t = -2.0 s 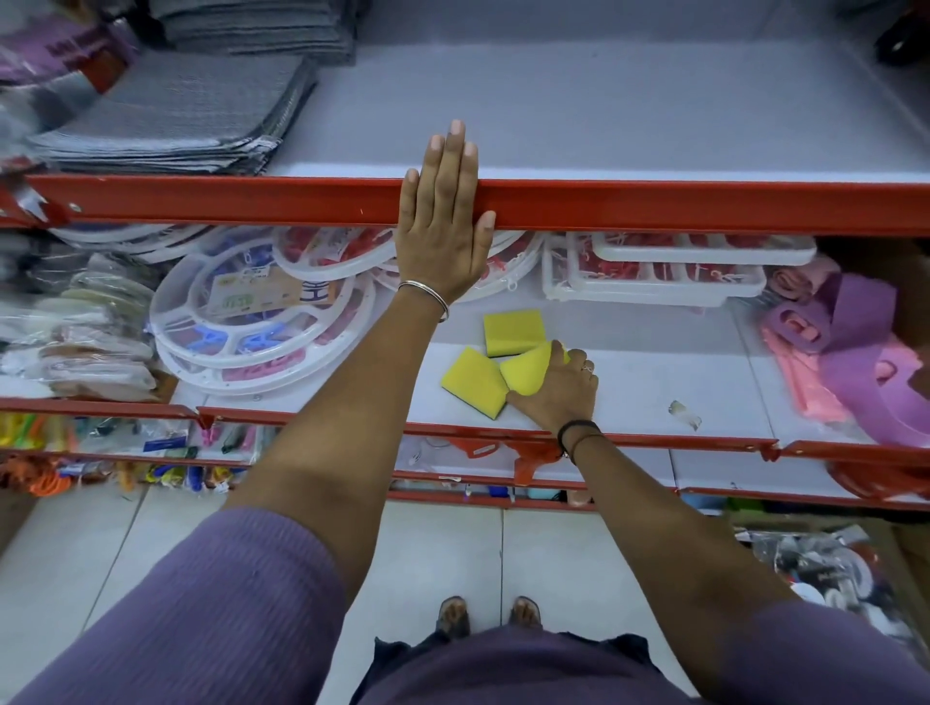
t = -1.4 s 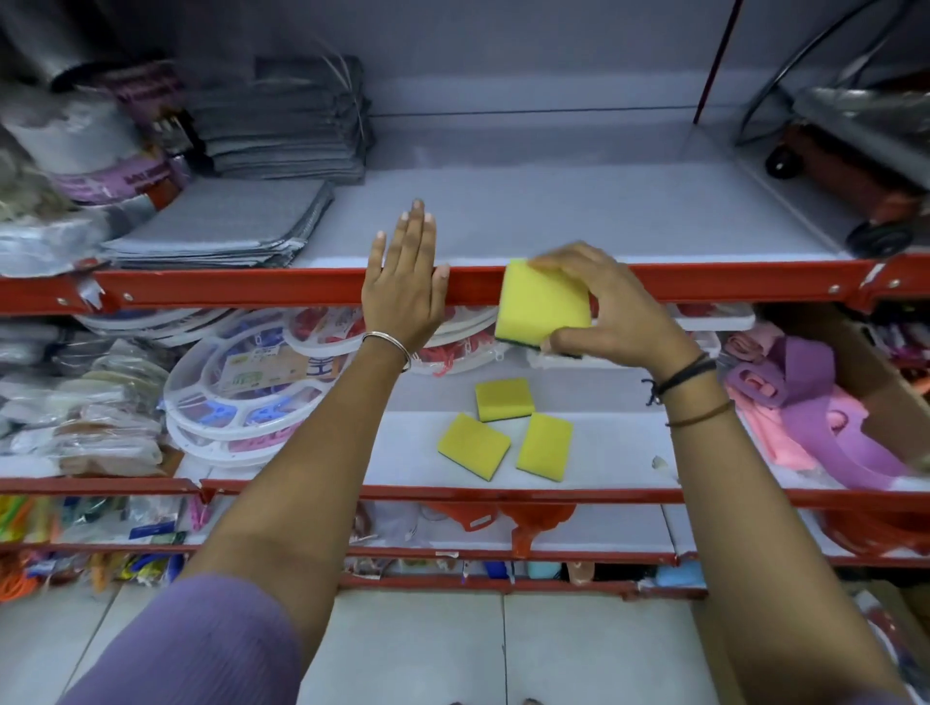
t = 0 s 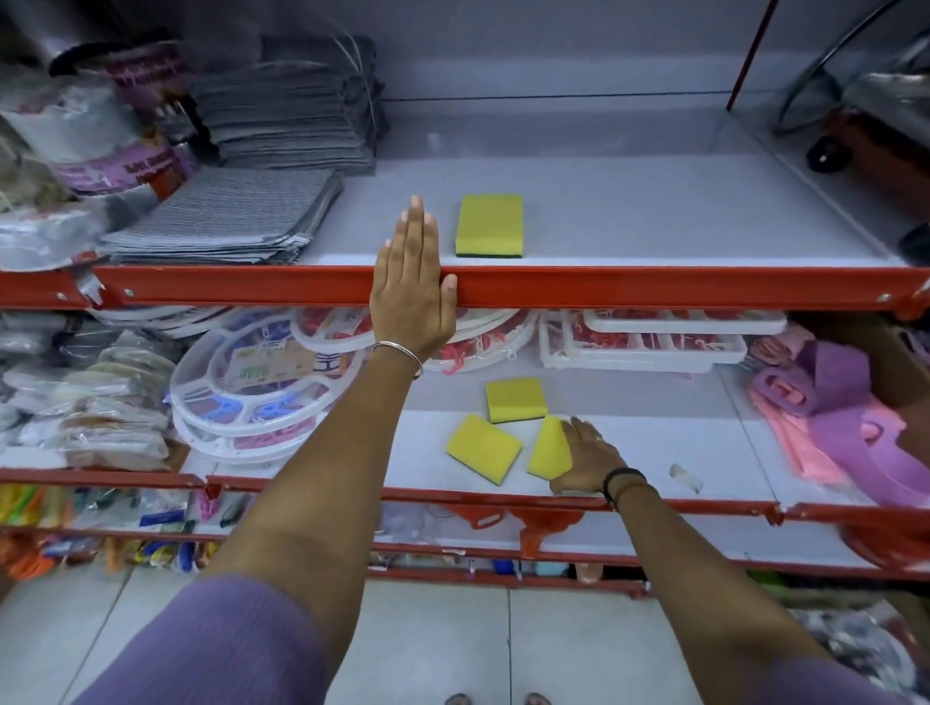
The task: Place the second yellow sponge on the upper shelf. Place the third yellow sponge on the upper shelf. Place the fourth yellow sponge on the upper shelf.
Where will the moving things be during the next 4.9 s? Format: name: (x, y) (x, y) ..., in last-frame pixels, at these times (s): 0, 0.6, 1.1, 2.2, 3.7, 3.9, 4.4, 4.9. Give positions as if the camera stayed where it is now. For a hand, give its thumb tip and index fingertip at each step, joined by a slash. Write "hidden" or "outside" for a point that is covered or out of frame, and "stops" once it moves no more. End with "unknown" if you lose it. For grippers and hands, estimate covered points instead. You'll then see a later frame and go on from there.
yellow sponge: (552, 449) (554, 414) (581, 198) (569, 227) stops
yellow sponge: (484, 448) (484, 448) (484, 448) (484, 448) (635, 225) stops
right hand: (551, 489)/(564, 416) (545, 447)/(554, 383) (562, 236)/(584, 161) (521, 442)/(471, 404) (647, 251)/(639, 200) (633, 218)/(639, 169) (513, 395)/(516, 383) (511, 419)/(514, 380)

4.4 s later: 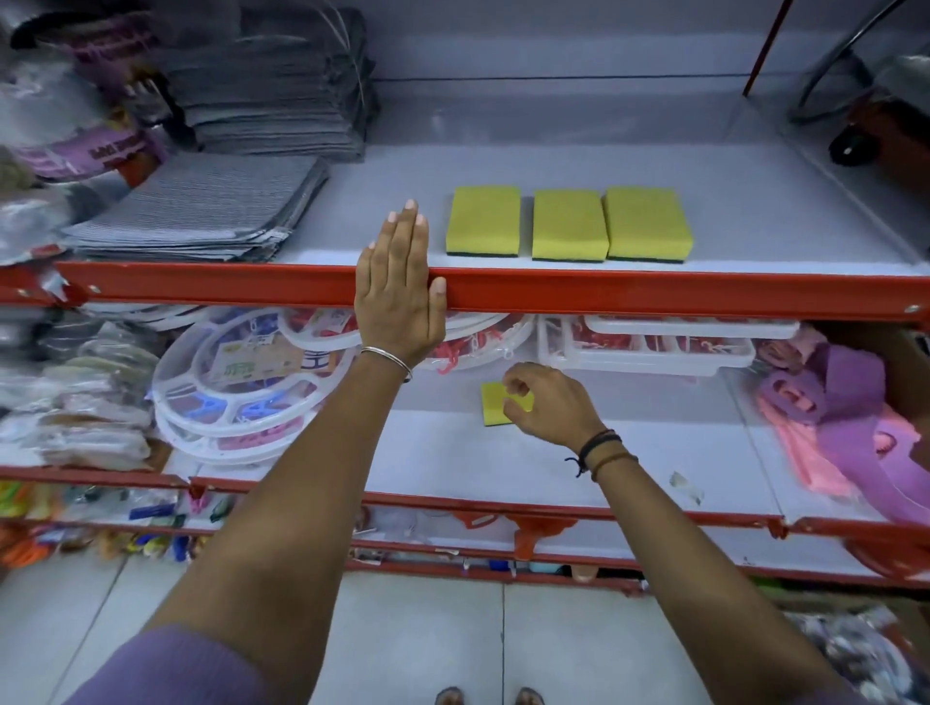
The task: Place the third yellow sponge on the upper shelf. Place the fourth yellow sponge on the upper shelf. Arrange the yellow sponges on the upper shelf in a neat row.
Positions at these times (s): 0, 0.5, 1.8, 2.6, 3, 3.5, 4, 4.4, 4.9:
yellow sponge: (484, 221) (484, 221) (484, 221) (484, 221) (479, 223) (441, 241) (446, 243) (455, 234) (455, 234)
yellow sponge: (568, 225) (568, 225) (568, 225) (568, 225) (565, 225) (504, 241) (507, 246) (577, 243) (577, 243)
yellow sponge: (506, 403) (503, 403) (748, 182) (741, 221) (741, 221) (741, 221) (741, 221) (741, 221) (719, 234)
left hand: (435, 269)/(413, 212) (435, 270)/(409, 214) (436, 281)/(419, 222) (449, 244)/(427, 203) (481, 214)/(484, 196) (466, 243)/(469, 223) (465, 254)/(474, 234) (605, 193)/(614, 178) (616, 208)/(639, 230)
right hand: (506, 403)/(510, 389) (505, 422)/(510, 381) (710, 154)/(777, 163) (569, 208)/(581, 171) (554, 217)/(561, 188) (530, 246)/(535, 216) (528, 252)/(531, 223) (702, 177)/(708, 149) (724, 219)/(699, 201)

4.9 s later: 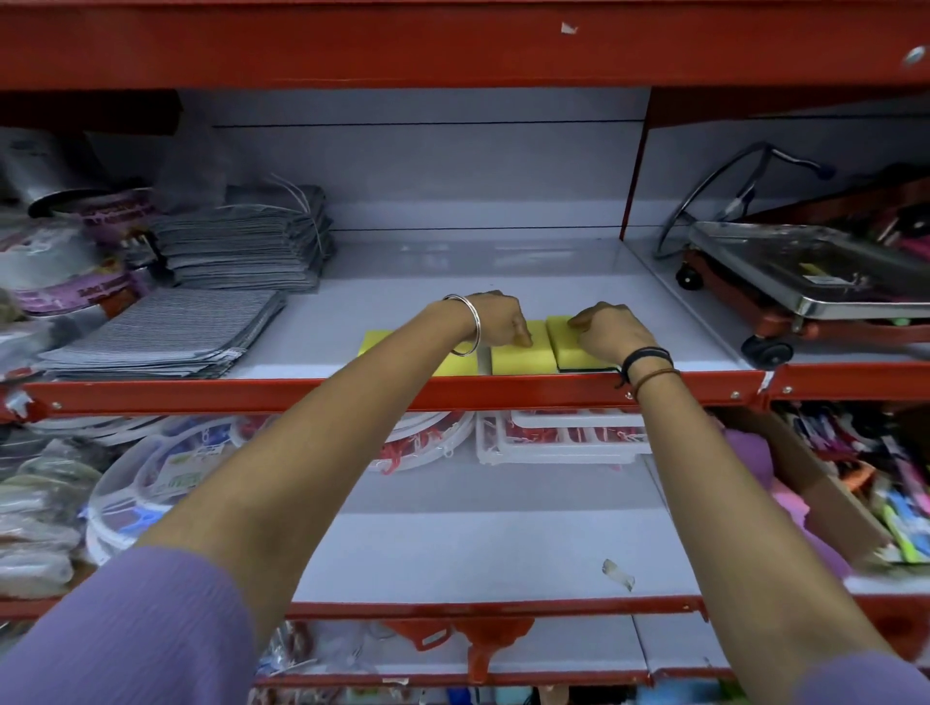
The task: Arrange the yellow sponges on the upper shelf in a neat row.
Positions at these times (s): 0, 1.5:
left hand: (504, 328)/(527, 342) (509, 357)/(517, 356)
right hand: (588, 333)/(574, 319) (572, 360)/(564, 344)

